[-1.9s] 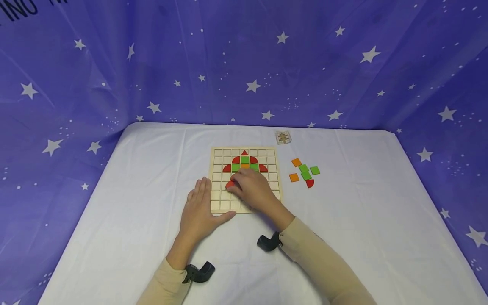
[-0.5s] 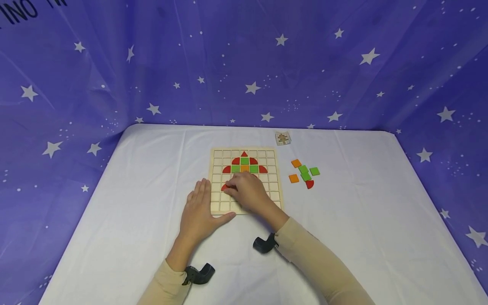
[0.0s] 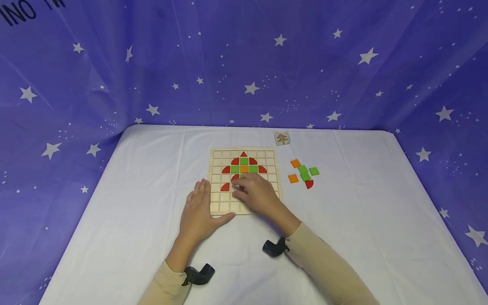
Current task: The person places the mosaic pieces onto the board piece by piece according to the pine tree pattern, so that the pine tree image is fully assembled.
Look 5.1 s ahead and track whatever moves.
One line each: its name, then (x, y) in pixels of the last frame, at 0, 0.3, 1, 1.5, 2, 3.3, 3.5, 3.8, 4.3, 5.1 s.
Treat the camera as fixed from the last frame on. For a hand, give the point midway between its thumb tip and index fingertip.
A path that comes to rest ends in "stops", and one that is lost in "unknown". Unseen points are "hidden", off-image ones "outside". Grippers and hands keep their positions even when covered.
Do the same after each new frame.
green square tile: (313, 171) (313, 171) (313, 171) (315, 173) (296, 170) (237, 184) stops
right hand: (231, 190) (258, 184) (315, 172) (316, 174) (295, 172) (235, 186) stops

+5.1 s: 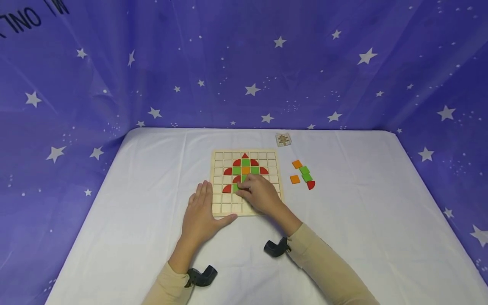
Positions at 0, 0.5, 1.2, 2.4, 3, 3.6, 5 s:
orange square tile: (294, 180) (294, 180) (294, 180) (293, 180) (258, 183) (248, 186) (247, 188)
right hand: (235, 190) (234, 190) (253, 192) (291, 182) (256, 186) (245, 188) (244, 192)

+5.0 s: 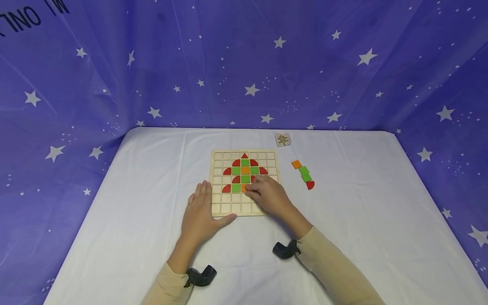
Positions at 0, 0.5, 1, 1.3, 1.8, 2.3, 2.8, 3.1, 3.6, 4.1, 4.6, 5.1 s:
green square tile: (303, 170) (303, 170) (303, 170) (301, 171) (298, 171) (291, 172) (263, 181) (258, 185) stops
right hand: (244, 192) (277, 180) (301, 173) (301, 174) (299, 172) (290, 173) (261, 183) (255, 187) stops

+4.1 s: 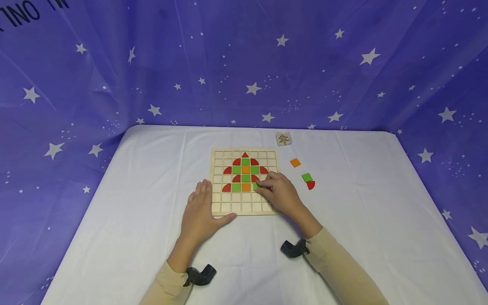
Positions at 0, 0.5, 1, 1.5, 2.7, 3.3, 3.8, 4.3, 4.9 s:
red quarter-circle tile: (311, 185) (311, 185) (311, 185) (311, 185) (311, 184) (310, 183) (305, 181) (275, 181) (266, 186)
right hand: (255, 188) (255, 190) (255, 189) (254, 190) (309, 187) (310, 186) (304, 183) (273, 184) (263, 188)

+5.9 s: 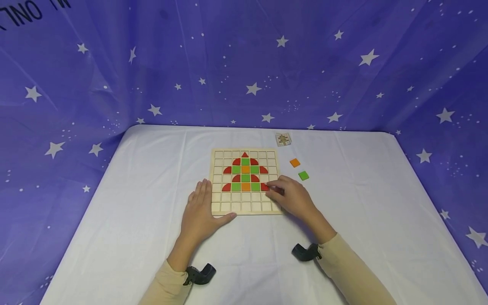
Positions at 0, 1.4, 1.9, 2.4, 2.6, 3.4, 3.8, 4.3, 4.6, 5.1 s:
green square tile: (303, 175) (302, 175) (298, 175) (278, 176) (266, 180) (246, 194) stops
right hand: (266, 190) (302, 178) (299, 177) (277, 178) (264, 181) (244, 197) stops

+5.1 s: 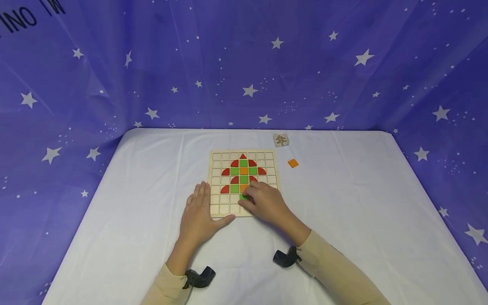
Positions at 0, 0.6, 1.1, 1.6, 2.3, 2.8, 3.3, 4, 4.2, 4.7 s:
orange square tile: (293, 163) (293, 163) (293, 163) (293, 163) (291, 165) (290, 167) (267, 181) (245, 208) stops
right hand: (241, 202) (242, 203) (265, 183) (294, 167) (292, 166) (290, 169) (266, 184) (244, 210) stops

